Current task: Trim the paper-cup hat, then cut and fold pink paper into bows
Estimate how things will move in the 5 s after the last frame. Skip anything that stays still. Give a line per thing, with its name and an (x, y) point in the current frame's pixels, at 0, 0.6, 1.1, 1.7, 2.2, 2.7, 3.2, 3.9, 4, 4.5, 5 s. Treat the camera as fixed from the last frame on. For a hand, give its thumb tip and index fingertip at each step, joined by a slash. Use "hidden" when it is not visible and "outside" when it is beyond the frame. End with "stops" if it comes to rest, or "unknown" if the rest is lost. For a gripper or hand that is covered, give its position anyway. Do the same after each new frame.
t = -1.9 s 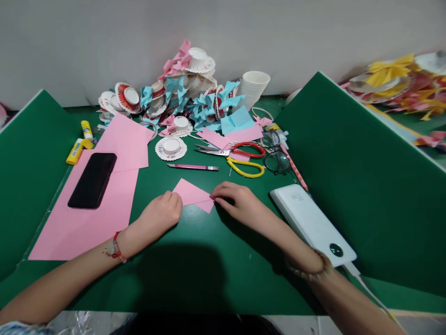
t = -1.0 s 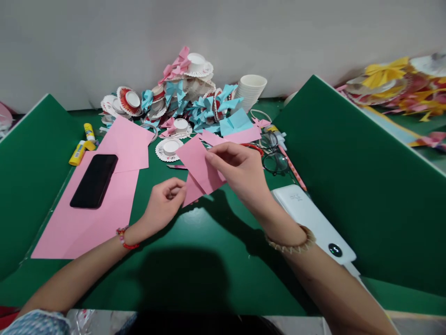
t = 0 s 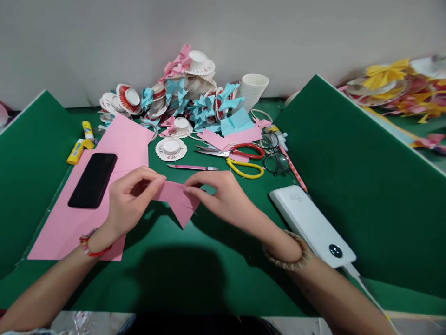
pink folding paper: (180, 201) (196, 207) (191, 206) (179, 196) (180, 197) (179, 201) (180, 202) (179, 198) (179, 199) (184, 204) (184, 203)
pink craft knife: (194, 167) (194, 167) (196, 173) (210, 180) (210, 178) (207, 186) (202, 197) (205, 186) (206, 187) (211, 191) (211, 187)
left hand: (162, 180)/(164, 186) (150, 197)/(152, 200) (185, 205)/(193, 197) (180, 200)/(185, 185) (180, 194)/(176, 178) (177, 196)/(176, 196) (177, 194)/(175, 194) (195, 213)/(189, 191) (198, 216)/(191, 192) (202, 225)/(197, 200) (202, 227)/(197, 201)
right hand: (187, 189)/(183, 195) (194, 190)/(193, 198) (201, 175)/(196, 173) (217, 184)/(211, 179) (210, 188)/(205, 185) (213, 188)/(207, 186) (209, 200)/(198, 199) (208, 191)/(202, 189) (209, 190)/(203, 189) (210, 194)/(206, 192) (211, 191)/(207, 191)

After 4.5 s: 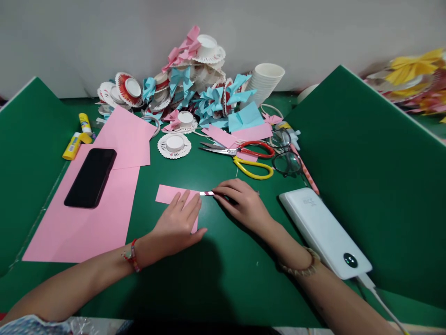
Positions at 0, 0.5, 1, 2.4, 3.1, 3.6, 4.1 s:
pink craft knife: (218, 194) (218, 190) (218, 189) (217, 188) (216, 187) (214, 187) (211, 187)
right hand: (216, 195)/(211, 193) (216, 192)/(212, 192) (217, 191)/(211, 191) (217, 189)/(212, 188) (215, 189)/(210, 188) (211, 189)/(205, 189) (208, 189)/(202, 188)

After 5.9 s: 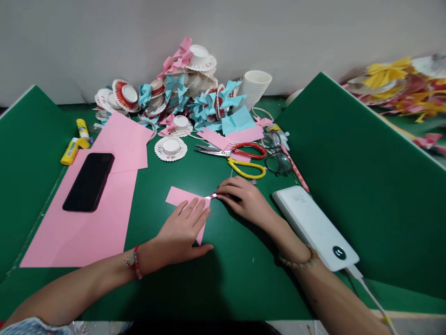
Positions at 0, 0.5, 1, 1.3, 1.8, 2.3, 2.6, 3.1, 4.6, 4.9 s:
pink craft knife: (222, 194) (222, 193) (222, 192) (222, 192) (217, 191) (213, 189) (210, 188) (206, 187) (204, 185) (200, 184)
right hand: (216, 196)/(214, 196) (217, 195)/(214, 195) (218, 195)/(215, 195) (217, 195)/(215, 194) (212, 193)/(210, 194) (207, 191)/(205, 191) (205, 190)/(203, 191) (201, 189)/(199, 190) (198, 187)/(197, 187) (193, 186)/(192, 186)

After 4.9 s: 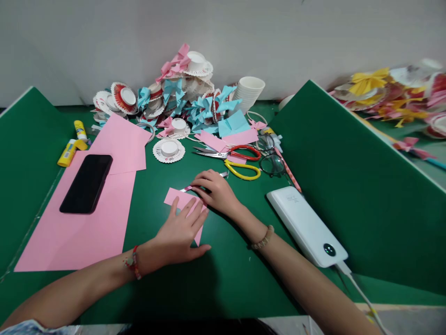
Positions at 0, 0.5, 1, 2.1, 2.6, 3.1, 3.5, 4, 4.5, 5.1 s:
pink folding paper: (195, 213) (195, 213) (195, 215) (184, 201) (184, 201) (184, 201) (181, 205) (193, 208) (192, 182) (196, 181)
pink craft knife: (198, 185) (193, 183) (186, 180) (193, 172) stops
pink paper strip: hidden hidden (180, 198) (178, 193) (192, 174) (227, 158) stops
right hand: (192, 187)/(190, 188) (187, 185)/(185, 185) (178, 182)/(177, 183) (185, 203)/(193, 196) (199, 185)/(206, 183) (235, 164)/(238, 158) (183, 210)/(189, 194) (195, 190)/(196, 191) (203, 167)/(201, 177) (206, 168)/(217, 185)

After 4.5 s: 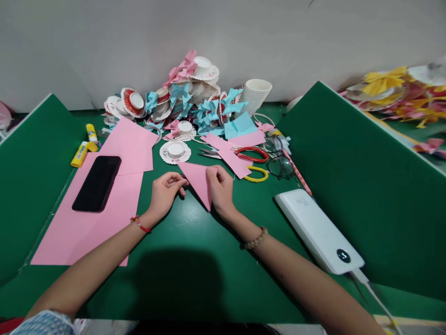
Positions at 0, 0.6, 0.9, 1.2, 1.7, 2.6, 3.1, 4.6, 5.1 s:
pink folding paper: (199, 181) (203, 181) (199, 184) (196, 184) (197, 184) (188, 174) (186, 175) (188, 180) (196, 158)
left hand: (188, 180)/(184, 182) (175, 168)/(178, 178) (205, 209)/(201, 175) (204, 215)/(204, 175) (205, 212)/(204, 177) (185, 174)/(184, 171) (181, 175)/(186, 171) (194, 183)/(197, 178) (204, 160)/(205, 150)
right hand: (209, 168)/(207, 177) (213, 168)/(223, 186) (194, 188)/(215, 201) (186, 207)/(210, 208) (186, 208)/(212, 207) (206, 178)/(207, 171) (191, 195)/(186, 184) (196, 181)/(204, 192) (217, 154)/(215, 156)

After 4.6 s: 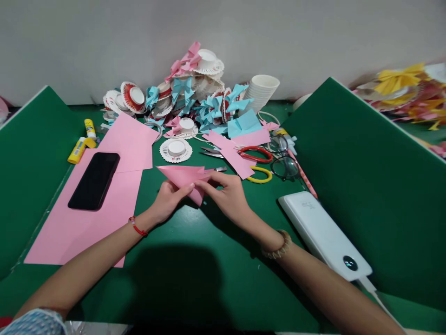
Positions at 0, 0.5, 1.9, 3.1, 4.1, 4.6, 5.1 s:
pink folding paper: (188, 181) (191, 157) (200, 180) (200, 181) (191, 197) stops
left hand: (194, 183)/(198, 177) (206, 160)/(207, 148) (209, 178)/(193, 175) (210, 177)/(190, 181) (201, 225)/(201, 199) (202, 236)/(202, 200) (195, 219)/(196, 194)
right hand: (196, 181)/(205, 192) (220, 153)/(218, 155) (236, 168)/(235, 177) (240, 165)/(240, 177) (200, 185)/(199, 188) stops

